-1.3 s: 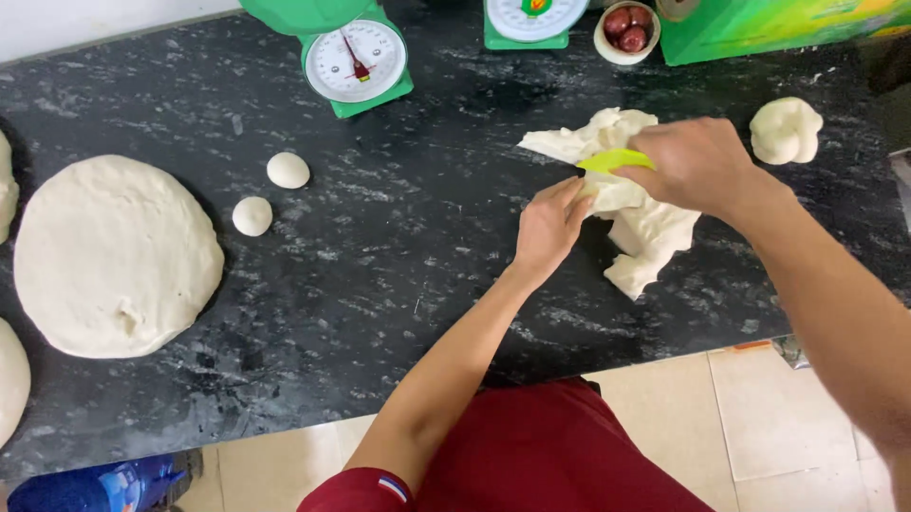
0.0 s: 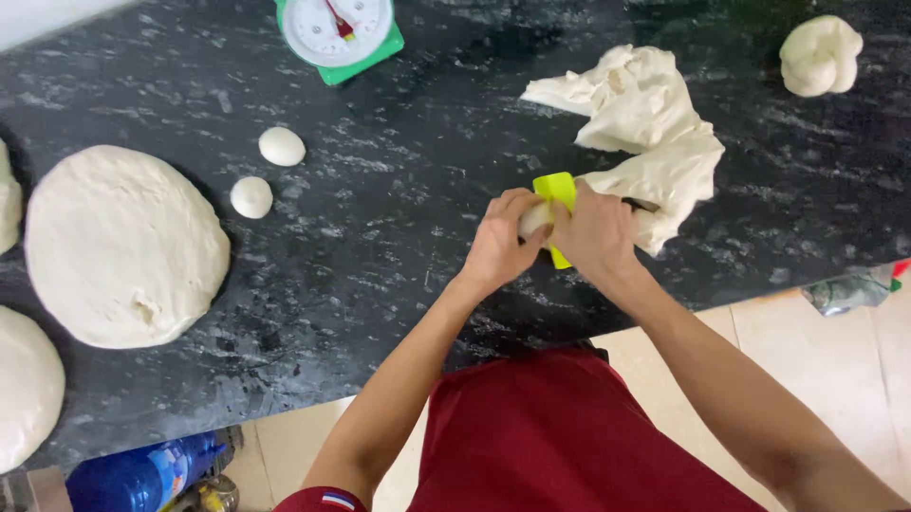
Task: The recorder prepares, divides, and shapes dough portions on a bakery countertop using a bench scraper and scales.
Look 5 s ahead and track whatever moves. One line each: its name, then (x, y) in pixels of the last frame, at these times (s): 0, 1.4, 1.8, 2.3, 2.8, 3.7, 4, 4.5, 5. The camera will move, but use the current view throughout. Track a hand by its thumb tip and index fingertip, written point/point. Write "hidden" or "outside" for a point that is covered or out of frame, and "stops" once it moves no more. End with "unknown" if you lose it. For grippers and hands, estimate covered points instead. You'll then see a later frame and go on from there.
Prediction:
yellow-green bench scraper: (557, 213) (582, 165) (550, 192) (523, 204) (504, 187) (543, 185) (542, 189) (556, 185) (610, 175)
small dough ball: (537, 219) (421, 188) (450, 203) (487, 210) (463, 205) (423, 197) (363, 200) (231, 143) (231, 143)
left hand: (539, 226)/(533, 198) (458, 181)/(442, 178) (464, 208)/(445, 184) (498, 216)/(491, 191) (464, 191)/(453, 182) (435, 179)/(421, 183) (373, 194)/(347, 173) (198, 102)/(169, 86) outside
right hand: (552, 203)/(570, 201) (572, 150)/(584, 138) (539, 176)/(552, 162) (515, 192)/(533, 183) (497, 177)/(515, 162) (537, 167)/(552, 153) (535, 176)/(551, 162) (537, 174)/(566, 156) (604, 157)/(622, 151)

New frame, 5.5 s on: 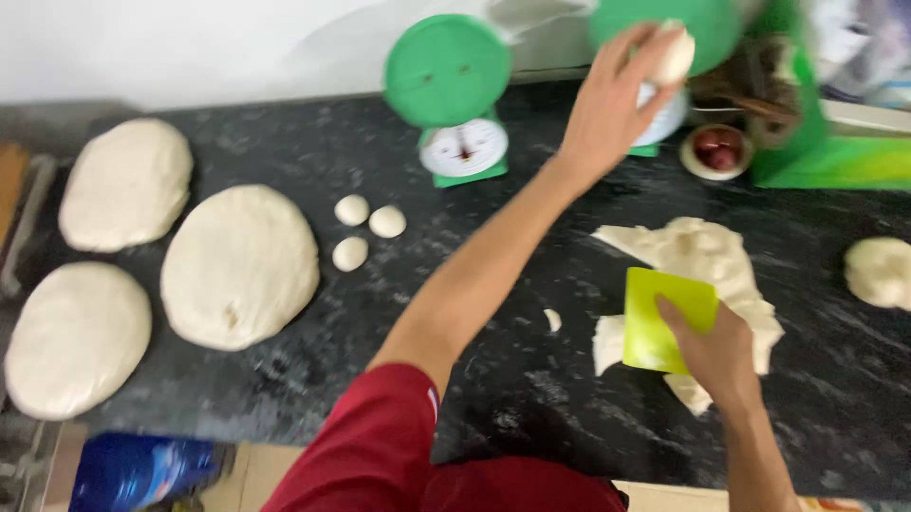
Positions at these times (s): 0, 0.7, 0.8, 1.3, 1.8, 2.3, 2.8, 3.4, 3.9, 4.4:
yellow-green bench scraper: (668, 321) (683, 329) (670, 340) (635, 344) (636, 334) (625, 334) (606, 343) (569, 327) (541, 328) (551, 307)
small dough ball: (672, 55) (386, 172) stops
small dough ball: hidden hidden hidden (613, 344) (558, 333) (507, 322) (470, 315) (516, 320) (513, 323) hidden
left hand: (661, 92)/(663, 41) (505, 243)/(496, 211) (569, 300)/(569, 273) (616, 355)/(614, 325) (529, 333)/(529, 315) (519, 323)/(508, 318) (492, 292)/(480, 289) (522, 330)/(515, 297) (521, 330)/(519, 308) (498, 297)/(487, 293)
right hand: (657, 307)/(668, 303) (670, 311)/(692, 307) (665, 316)/(686, 309) (632, 333)/(655, 332) (633, 321)/(651, 323) (619, 320)/(637, 317) (597, 326)/(616, 324) (559, 316)/(574, 309) (536, 315)/(556, 311) (538, 299)/(554, 291)

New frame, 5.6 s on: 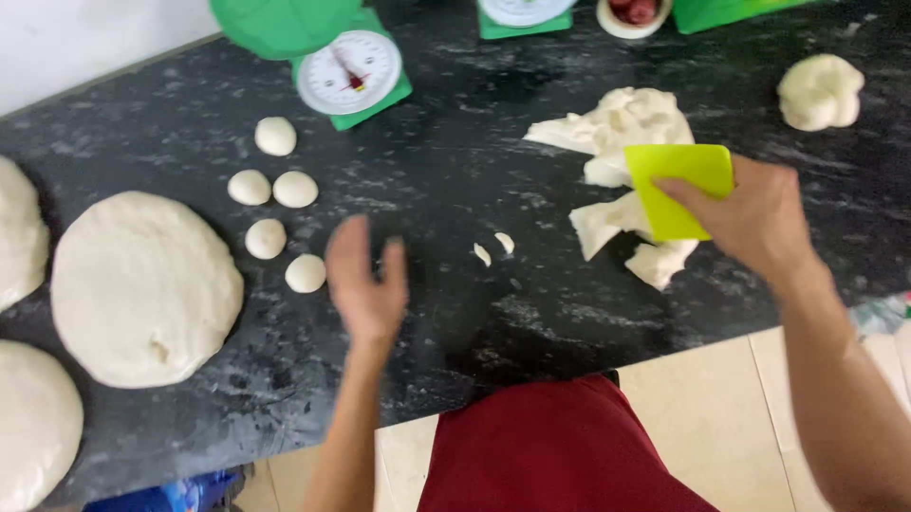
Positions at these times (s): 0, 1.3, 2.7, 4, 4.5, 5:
yellow-green bench scraper: (679, 191) (607, 266) (522, 256) (522, 241) (589, 236) (673, 265)
small dough ball: hidden (583, 262) hidden (403, 247) (486, 95) hidden
left hand: (407, 247)/(378, 219) (583, 274)/(584, 241) (428, 243)/(413, 244) (434, 247)/(418, 256) (505, 109)/(476, 70) (589, 47)/(576, 37)
right hand: (656, 188)/(677, 175) (604, 248)/(624, 243) (505, 245)/(522, 234) (506, 228)/(520, 219) (582, 219)/(595, 213) (668, 244)/(686, 239)

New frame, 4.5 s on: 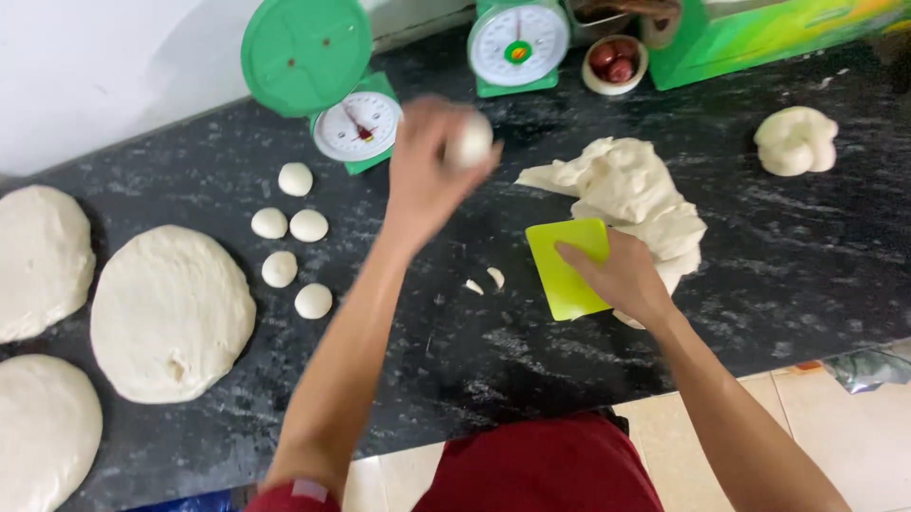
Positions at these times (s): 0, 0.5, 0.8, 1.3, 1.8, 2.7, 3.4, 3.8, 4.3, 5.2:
yellow-green bench scraper: (571, 267) (652, 297) (634, 295) (593, 306) (561, 287) (540, 290) (539, 280) (571, 268) (594, 268) (611, 273)
small dough ball: (468, 139) hidden hidden hidden hidden hidden hidden (274, 331) stops
small dough ball: hidden hidden (604, 292) (463, 305) (414, 298) (401, 286) (388, 302) outside hidden hidden
left hand: (486, 151)/(460, 119) (563, 99)/(552, 91) (598, 285)/(601, 267) (482, 310)/(477, 293) (440, 289)/(429, 282) (424, 275)/(410, 274) (403, 295)/(386, 277) (493, 6)/outside unknown
right hand: (563, 251)/(578, 246) (645, 276)/(665, 272) (632, 278)/(655, 279) (582, 287)/(600, 285) (549, 268)/(568, 261) (525, 278)/(541, 267) (527, 265)/(541, 254) (562, 252)/(582, 242) (582, 252)/(600, 238) (597, 277)/(620, 263)

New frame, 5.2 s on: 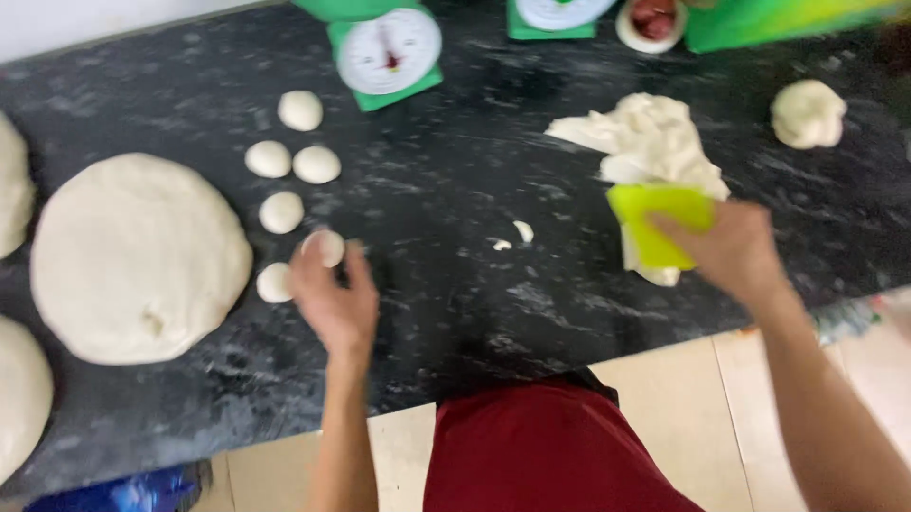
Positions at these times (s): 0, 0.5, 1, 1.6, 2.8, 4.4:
yellow-green bench scraper: (660, 223) (689, 208) (629, 208) (611, 267) (617, 251) (649, 211)
small dough ball: hidden hidden (618, 278) (594, 271) hidden hidden
left hand: (367, 246)/(336, 228) (666, 234)/(666, 218) (601, 287)/(596, 260) (598, 285)/(597, 253) (488, 216)/(474, 221) outside
right hand: (649, 226)/(666, 214) (685, 214)/(702, 204) (620, 229)/(630, 219) (610, 255)/(624, 253) (613, 234)/(623, 226) (640, 197)/(648, 186)

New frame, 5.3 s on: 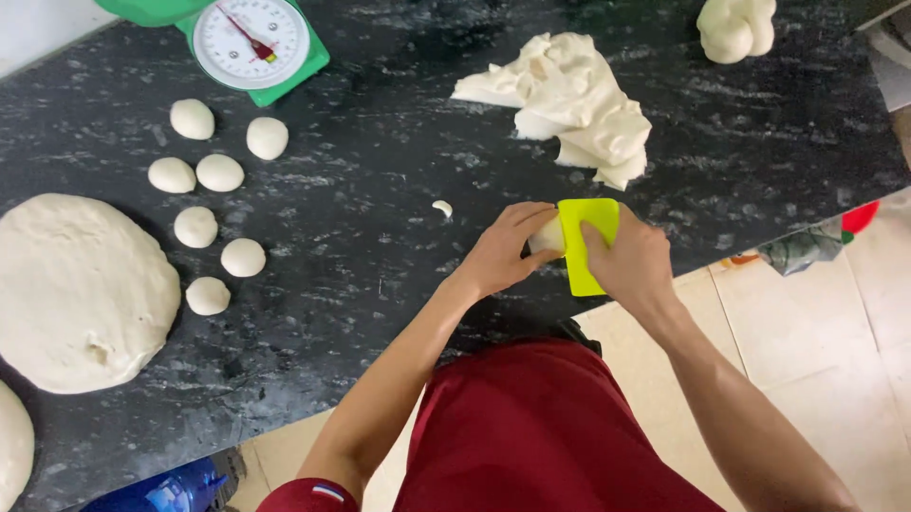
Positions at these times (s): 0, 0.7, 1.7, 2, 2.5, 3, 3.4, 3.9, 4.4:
yellow-green bench scraper: (589, 246) (524, 222) (517, 230) (521, 233) (562, 196) (567, 177) (512, 202) (459, 250) (449, 275)
small dough ball: hidden hidden hidden hidden hidden outside (436, 228) (433, 259) (258, 316)
small dough ball: (548, 236) hidden (358, 264) (379, 260) outside hidden hidden hidden hidden
left hand: (558, 256)/(557, 211) (435, 263)/(427, 257) (377, 238)/(363, 239) (393, 244)/(375, 247) outside outside (448, 237)/(442, 194) (442, 264)/(431, 242) (287, 314)/(256, 301)
right hand: (585, 228)/(604, 220) (517, 206)/(531, 196) (506, 216)/(519, 203) (512, 216)/(527, 204) (554, 178)/(568, 163) (560, 155)/(577, 147) (507, 204)/(519, 186) (455, 250)/(471, 241) (444, 274)/(458, 258)

